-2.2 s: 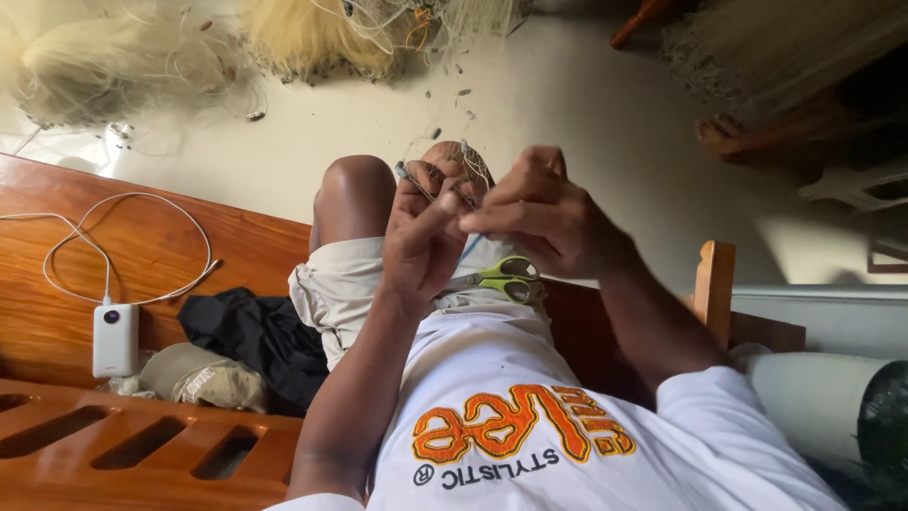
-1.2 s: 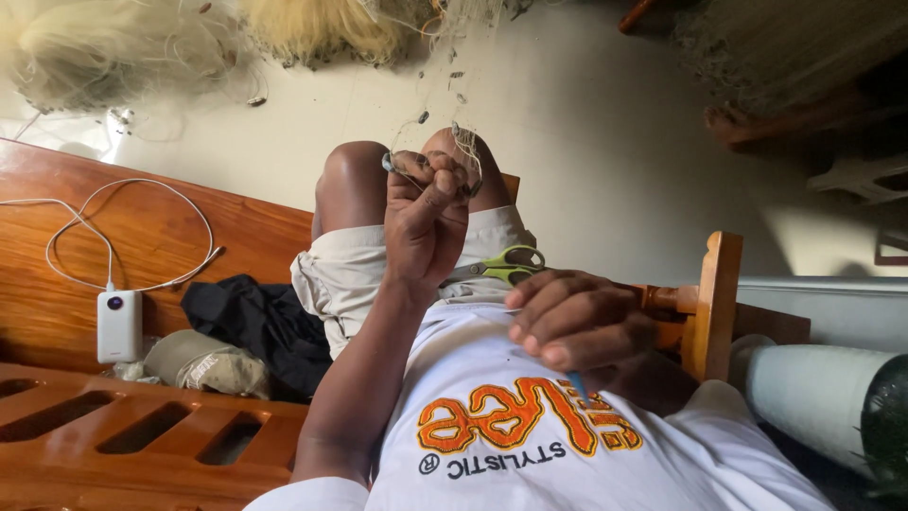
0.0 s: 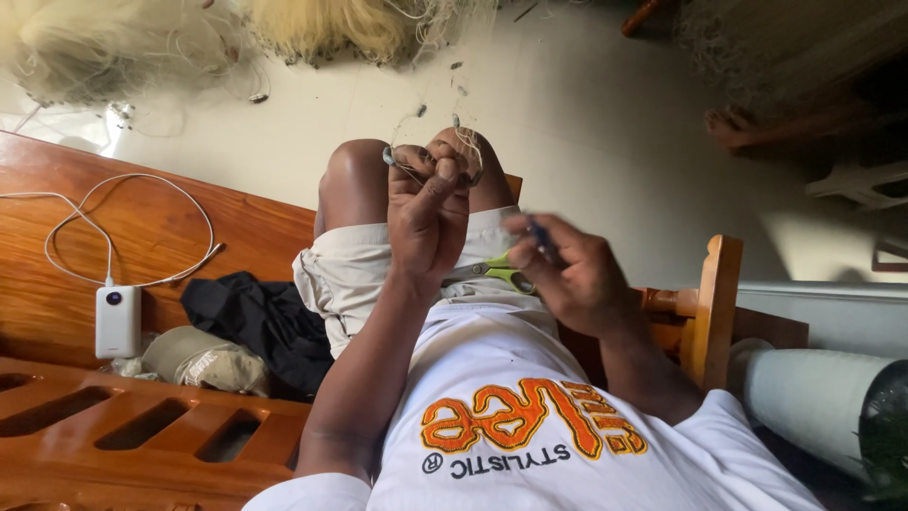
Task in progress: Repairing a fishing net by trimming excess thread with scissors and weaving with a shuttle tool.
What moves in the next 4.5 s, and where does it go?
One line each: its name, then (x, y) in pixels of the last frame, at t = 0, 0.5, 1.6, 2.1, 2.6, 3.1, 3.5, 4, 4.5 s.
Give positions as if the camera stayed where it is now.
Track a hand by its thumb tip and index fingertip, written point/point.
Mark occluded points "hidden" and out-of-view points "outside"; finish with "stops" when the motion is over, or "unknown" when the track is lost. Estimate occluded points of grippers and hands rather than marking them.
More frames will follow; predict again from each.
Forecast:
blue netting shuttle: (542, 238) (514, 253) (492, 159) (601, 185) (603, 220) (517, 182) (463, 157) (458, 156) (473, 154)
fishing net with lead sinkers: (454, 146) (463, 146) (472, 130) (475, 136) (471, 139) (454, 142) (433, 140) (450, 137) (453, 135)
left hand: (450, 163)/(425, 166) (477, 182)/(435, 170) (446, 144)/(458, 154) (463, 156)/(452, 154) (465, 154)/(442, 154) (469, 176)/(424, 172) (405, 148)/(412, 165) (416, 151)/(425, 164) (411, 149)/(421, 164)
right hand: (516, 252)/(515, 229) (501, 266)/(482, 245) (488, 170)/(484, 132) (582, 177)/(562, 179) (555, 226)/(532, 225) (521, 293)/(479, 247) (475, 154)/(467, 141) (462, 167)/(467, 135) (479, 152)/(482, 113)

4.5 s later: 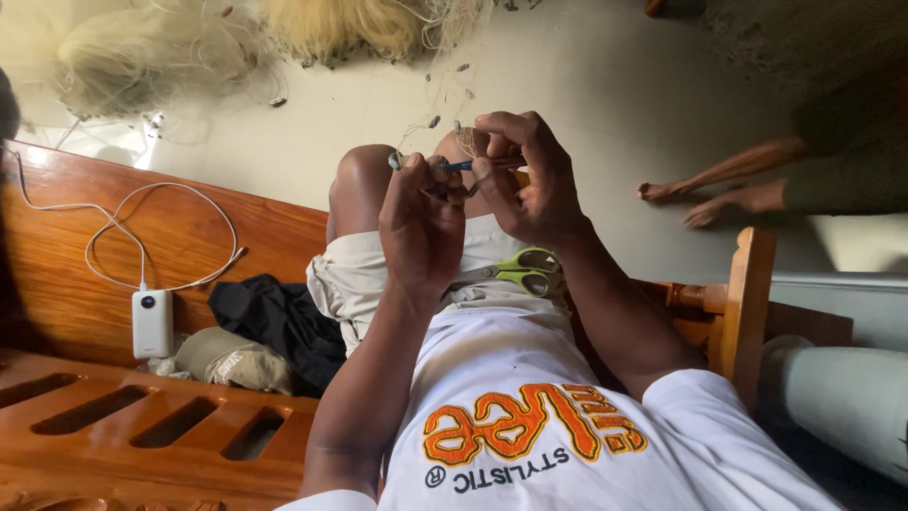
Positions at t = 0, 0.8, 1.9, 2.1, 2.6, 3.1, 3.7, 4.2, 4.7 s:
blue netting shuttle: (471, 165) (491, 125) (499, 259) (509, 246) (483, 171) (478, 180) (485, 220) (470, 186) (459, 160)
left hand: (412, 159)/(422, 174) (431, 149)/(432, 167) (471, 170)/(440, 193) (461, 168)/(434, 191) (436, 183)/(428, 193) (444, 166)/(441, 176) (421, 150)/(436, 159) (463, 171)/(430, 183) (418, 170)/(431, 182)
right hand: (478, 162)/(479, 123) (506, 117)/(500, 110) (476, 261)/(467, 246) (484, 235)/(476, 225) (493, 158)/(494, 152) (485, 163)/(494, 152) (469, 266)/(481, 249) (537, 355)/(503, 336) (469, 148)/(474, 142)

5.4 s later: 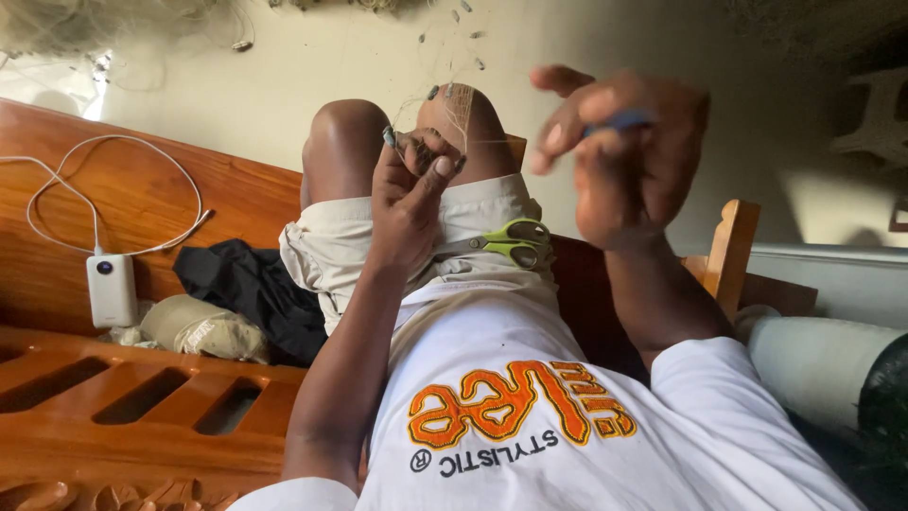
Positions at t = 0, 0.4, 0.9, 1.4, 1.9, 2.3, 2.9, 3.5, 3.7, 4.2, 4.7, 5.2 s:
blue netting shuttle: (619, 122) (513, 169) (503, 86) (484, 249) (530, 170) (504, 159) (472, 145) (457, 144) (452, 151) (640, 119) (506, 272) (510, 239)
left hand: (448, 164)/(415, 175) (449, 157)/(420, 163) (450, 151)/(415, 171) (457, 156)/(421, 172) (459, 166)/(419, 184) (419, 149)/(423, 160) (428, 137)/(430, 159) (443, 131)/(457, 141) (455, 130)/(456, 140) (440, 163)/(433, 178) (465, 162)/(431, 184) (474, 167)/(433, 170)
right hand: (584, 130)/(583, 114) (494, 181)/(503, 188) (466, 103)/(442, 105) (462, 248)/(446, 246) (474, 170)/(455, 164) (490, 187)/(486, 185) (492, 137)/(494, 136) (479, 154)/(470, 120) (477, 147)/(461, 130) (645, 134)/(650, 115) (482, 261)/(474, 258) (490, 260)/(471, 225)

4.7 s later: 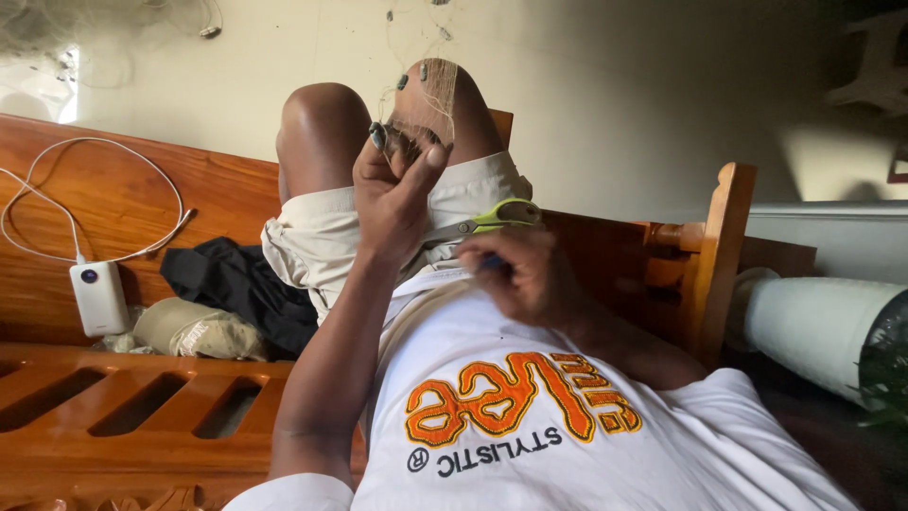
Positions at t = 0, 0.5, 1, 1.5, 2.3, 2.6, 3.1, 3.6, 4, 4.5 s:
blue netting shuttle: (491, 263) (490, 230) (454, 139) (460, 130) (547, 128) (590, 128) (555, 179) (527, 219) (442, 207) (446, 189)
left hand: (439, 149)/(405, 175) (449, 153)/(406, 160) (407, 114)/(405, 139) (409, 109)/(413, 136) (437, 108)/(452, 131) (416, 124)/(434, 136) (415, 123)/(419, 141) (443, 127)/(415, 166) (461, 223)/(438, 183) (377, 138)/(401, 134)
right hand: (465, 253)/(456, 250) (469, 254)/(449, 218) (471, 140)/(457, 114) (472, 132)/(457, 113) (469, 137)/(466, 115) (580, 149)/(586, 118) (465, 235)/(460, 224) (490, 218)/(472, 215) (453, 236)/(451, 230) (471, 210)/(476, 143)

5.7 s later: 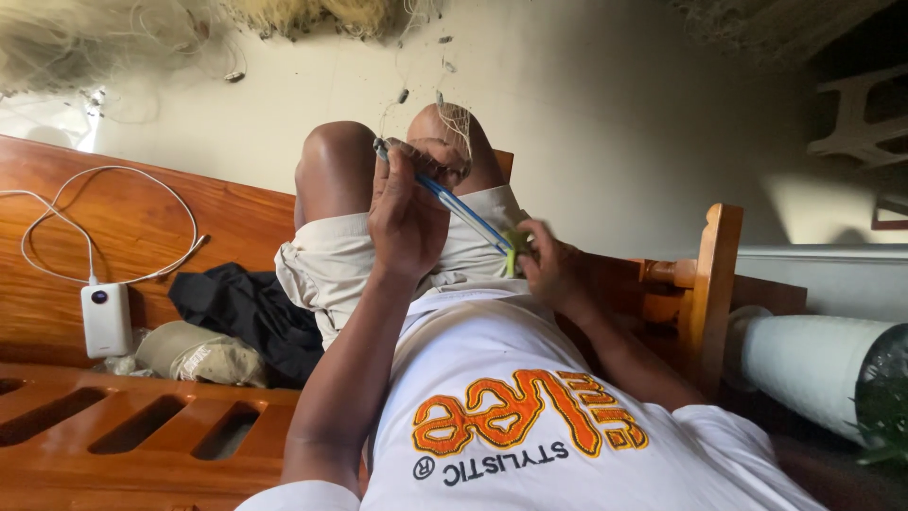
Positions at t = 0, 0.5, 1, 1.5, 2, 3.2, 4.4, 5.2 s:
green-handled scissors: (514, 250) (561, 182) (562, 177) (567, 172) (564, 167) (493, 276) stops
blue netting shuttle: (463, 212) (474, 222) (484, 226) (483, 220) (486, 219) (522, 195) (596, 145) (523, 258)
fishing net with lead sinkers: (451, 133) (471, 138) (475, 139) (476, 138) (474, 138) (475, 132) (471, 127) (467, 138)
left hand: (396, 158)/(415, 150) (412, 170)/(429, 158) (425, 173)/(439, 169) (426, 172)/(442, 168) (426, 171)/(446, 166) (477, 168)/(497, 145) (456, 133)/(459, 123) (465, 167)/(445, 170)
right hand: (520, 259)/(520, 226) (553, 192)/(569, 150) (580, 182)/(570, 145) (592, 176)/(575, 140) (599, 171)/(572, 137) (519, 213)/(531, 176) (552, 133)/(562, 128) (513, 263)/(515, 255)

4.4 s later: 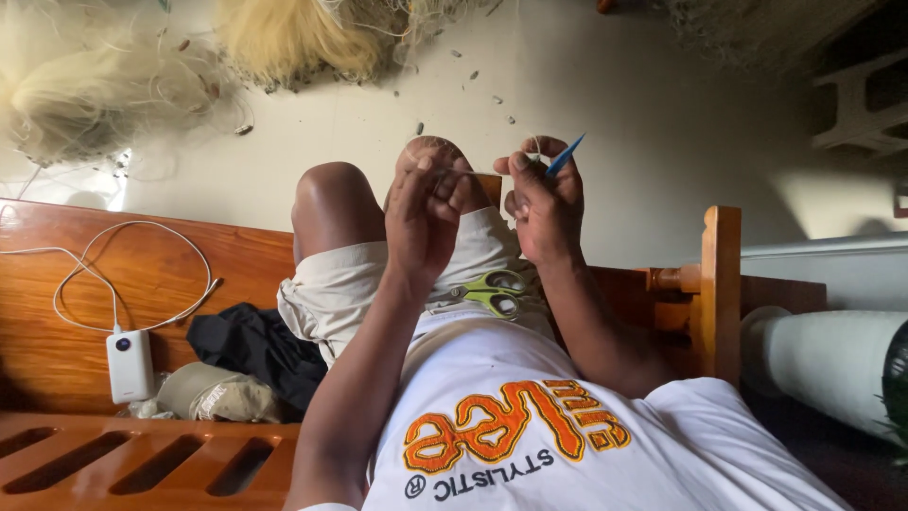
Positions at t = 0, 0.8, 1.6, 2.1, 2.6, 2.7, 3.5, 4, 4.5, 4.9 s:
green-handled scissors: (478, 292) (478, 292) (539, 205) (521, 196) (519, 195) (520, 197) (525, 193) (518, 209) (522, 190) (522, 190)
blue netting shuttle: (558, 162) (509, 274) (578, 230) (577, 208) (576, 207) (578, 209) (587, 200) (562, 222) (570, 203) (576, 204)
fishing net with lead sinkers: (440, 156) (438, 166) (430, 171) (429, 178) (427, 177) (428, 179) (431, 178) (434, 172) stops
left hand: (428, 163)/(430, 154) (439, 192)/(421, 197) (437, 209)/(415, 213) (440, 221)/(415, 222) (435, 226)/(413, 228) (437, 228)/(414, 228) (441, 223)/(418, 219) (446, 209)/(421, 199) (438, 208)/(414, 199) (436, 206)/(413, 195)
right hand: (514, 155)/(525, 149) (500, 279)/(502, 272) (562, 238)/(551, 191) (580, 210)/(548, 168) (590, 206)/(547, 163) (592, 202)/(547, 162) (601, 201)/(550, 164) (549, 224)/(528, 189) (573, 198)/(545, 168) (575, 201)/(543, 168)

